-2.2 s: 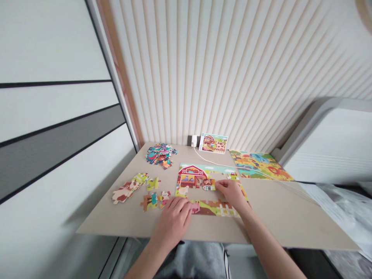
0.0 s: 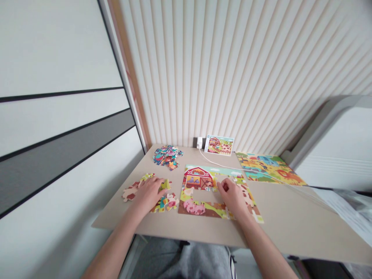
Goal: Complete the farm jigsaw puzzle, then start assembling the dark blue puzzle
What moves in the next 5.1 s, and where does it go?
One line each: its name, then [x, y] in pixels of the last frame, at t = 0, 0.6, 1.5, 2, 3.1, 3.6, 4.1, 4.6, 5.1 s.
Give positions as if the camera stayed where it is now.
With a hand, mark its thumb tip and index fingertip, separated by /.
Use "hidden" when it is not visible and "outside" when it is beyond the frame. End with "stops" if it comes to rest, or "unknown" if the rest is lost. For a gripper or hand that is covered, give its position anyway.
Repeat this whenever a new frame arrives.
lime-green puzzle piece with dark markings: [164, 184] [166, 185] [203, 198] [205, 187] [240, 175] [231, 179] stops
left hand: [165, 189]/[165, 182] [167, 188]/[165, 183] [199, 200]/[205, 181] [193, 196]/[198, 187] [193, 205]/[196, 203] stops
right hand: [219, 183]/[223, 191] [217, 184]/[220, 191] [208, 193]/[205, 197] [211, 188]/[209, 189] [245, 176]/[247, 175] [236, 179]/[236, 178] [235, 179]/[236, 179] [234, 179]/[233, 176] [232, 182]/[228, 178]

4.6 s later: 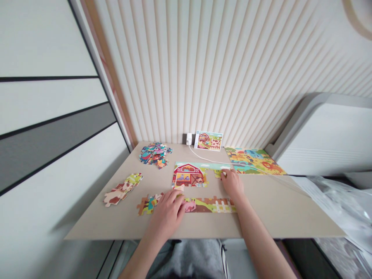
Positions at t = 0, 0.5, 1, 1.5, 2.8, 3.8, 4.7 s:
light green meadow puzzle piece: [135, 178] [135, 178] [135, 178] [135, 178] [135, 178] [139, 179] [150, 178]
left hand: [184, 204]/[187, 201] [184, 204]/[187, 201] [183, 204]/[186, 201] [183, 204]/[186, 201] [183, 204]/[187, 200] [139, 183]/[140, 176] [148, 183]/[150, 172]

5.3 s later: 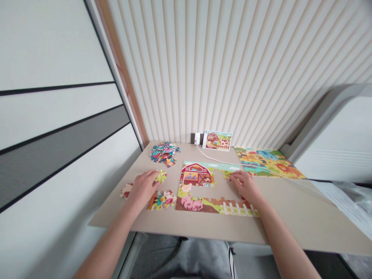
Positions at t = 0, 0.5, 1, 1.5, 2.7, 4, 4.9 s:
light green meadow puzzle piece: [160, 177] [167, 174] [217, 173] [218, 178] [216, 174] stops
left hand: [157, 181]/[160, 174] [165, 178]/[167, 172] [217, 178]/[216, 176] [212, 181]/[213, 183] [213, 182]/[217, 179] [209, 222]/[214, 214] [163, 182]/[161, 172]
right hand: [232, 177]/[230, 180] [232, 178]/[229, 180] [229, 179]/[227, 181] [225, 184]/[223, 181] [223, 177]/[219, 175] [239, 177]/[236, 176] [239, 177]/[235, 177]

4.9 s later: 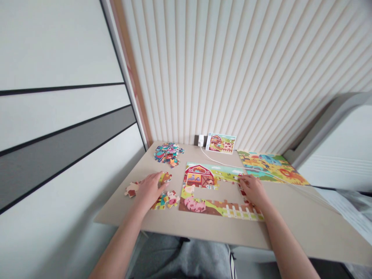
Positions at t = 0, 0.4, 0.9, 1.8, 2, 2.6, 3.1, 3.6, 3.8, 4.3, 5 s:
cream and brown cow puzzle pieces: [133, 189] [133, 189] [133, 189] [139, 189] [141, 183] [144, 186] [145, 182] stops
green puzzle piece with red spot: hidden hidden hidden hidden hidden hidden [145, 197] [147, 198] [152, 192] [147, 191] hidden
cream and pink puzzle piece: [172, 198] [172, 198] [172, 198] [172, 198] [172, 198] [172, 198] [172, 198] [172, 198] [172, 198] [172, 198] [163, 189]
left hand: [166, 182]/[164, 172] [169, 181]/[166, 172] [168, 191]/[168, 182] [140, 192]/[139, 185] [145, 184]/[142, 175] [142, 196]/[144, 185] [142, 188]/[142, 179] [149, 202]/[151, 193] [152, 198]/[152, 186] [167, 207]/[169, 194] [159, 197]/[161, 187]
right hand: [242, 180]/[238, 180] [242, 181]/[238, 180] [241, 181]/[238, 180] [241, 182]/[238, 180] [241, 182]/[237, 180] [241, 182]/[237, 180] [241, 182]/[238, 180] [241, 182]/[237, 179] [241, 182]/[237, 180] [241, 182]/[237, 180] [250, 179]/[246, 175]

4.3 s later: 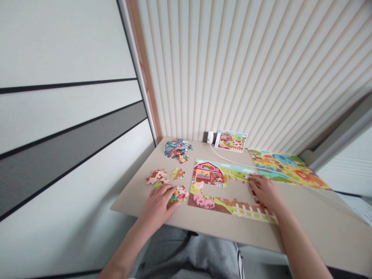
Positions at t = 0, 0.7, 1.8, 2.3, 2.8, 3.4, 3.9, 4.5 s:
green puzzle piece with red spot: [158, 184] hidden [166, 189] [165, 191] [162, 187] hidden hidden [164, 185]
cream and pink puzzle piece: [181, 192] [173, 184] [179, 183] stops
left hand: [177, 201]/[178, 189] [169, 191]/[170, 182] [169, 193]/[169, 184] [169, 193]/[169, 186] [163, 190]/[166, 184] [171, 195]/[172, 190] [171, 196]/[173, 188] [160, 189]/[161, 184]
right hand: [251, 182]/[248, 179] [262, 179]/[257, 175] [269, 180]/[264, 177] [264, 180]/[259, 177] stops

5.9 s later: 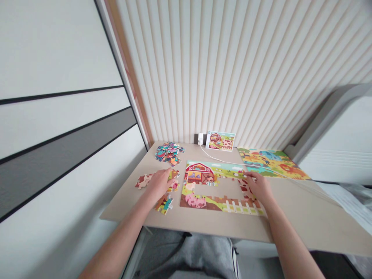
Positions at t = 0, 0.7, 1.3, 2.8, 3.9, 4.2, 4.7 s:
green and orange puzzle piece: [173, 174] [176, 172] [200, 189] stops
left hand: [173, 179]/[174, 170] [175, 175]/[178, 170] [195, 189]/[196, 186] [194, 203]/[200, 193] [191, 219]/[198, 210] [176, 225]/[184, 215] [153, 197]/[152, 186]
right hand: [248, 177]/[244, 175] [248, 176]/[243, 175] [247, 177]/[242, 176] [207, 203]/[201, 192] [209, 217]/[204, 215] [244, 217]/[242, 211] [259, 220]/[257, 210]

